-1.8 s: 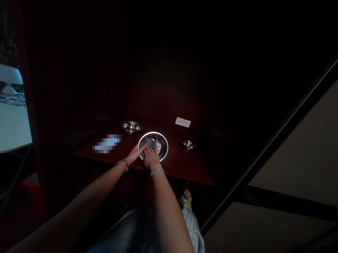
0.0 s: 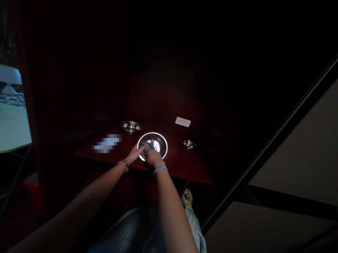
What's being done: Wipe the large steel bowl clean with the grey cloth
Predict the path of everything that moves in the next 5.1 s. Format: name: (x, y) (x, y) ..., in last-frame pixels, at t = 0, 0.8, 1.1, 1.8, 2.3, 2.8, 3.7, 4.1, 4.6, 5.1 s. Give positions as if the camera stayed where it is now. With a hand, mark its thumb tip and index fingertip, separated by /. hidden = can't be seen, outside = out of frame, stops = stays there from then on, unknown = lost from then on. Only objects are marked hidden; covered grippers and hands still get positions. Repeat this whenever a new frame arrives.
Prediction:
grey cloth: (148, 148) (150, 155) (156, 153) (158, 145) (153, 143) (149, 146) (151, 152) stops
right hand: (147, 156)/(144, 154) (154, 154)/(154, 153) (157, 152)/(157, 154) (155, 151)/(157, 143) (147, 158)/(146, 148) (148, 154)/(145, 149) (153, 150)/(157, 146) (156, 150)/(157, 147) (161, 150)/(159, 146) (162, 148)/(160, 146)

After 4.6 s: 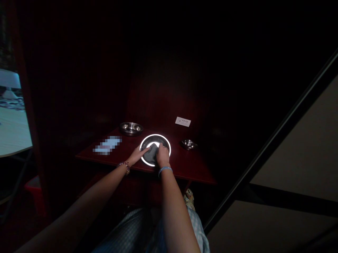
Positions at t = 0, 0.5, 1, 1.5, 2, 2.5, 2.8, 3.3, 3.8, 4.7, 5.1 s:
grey cloth: (152, 154) (153, 153) (153, 153) (151, 153) (150, 152) (149, 149) (150, 147) (153, 146) stops
right hand: (162, 150)/(160, 146) (163, 148)/(160, 146) (163, 148)/(160, 146) (156, 149)/(156, 145) (151, 154)/(151, 152) (148, 157)/(148, 149) (148, 157)/(147, 148) (148, 154)/(149, 146) (151, 153)/(154, 146) (150, 155)/(154, 149) (150, 155)/(153, 149)

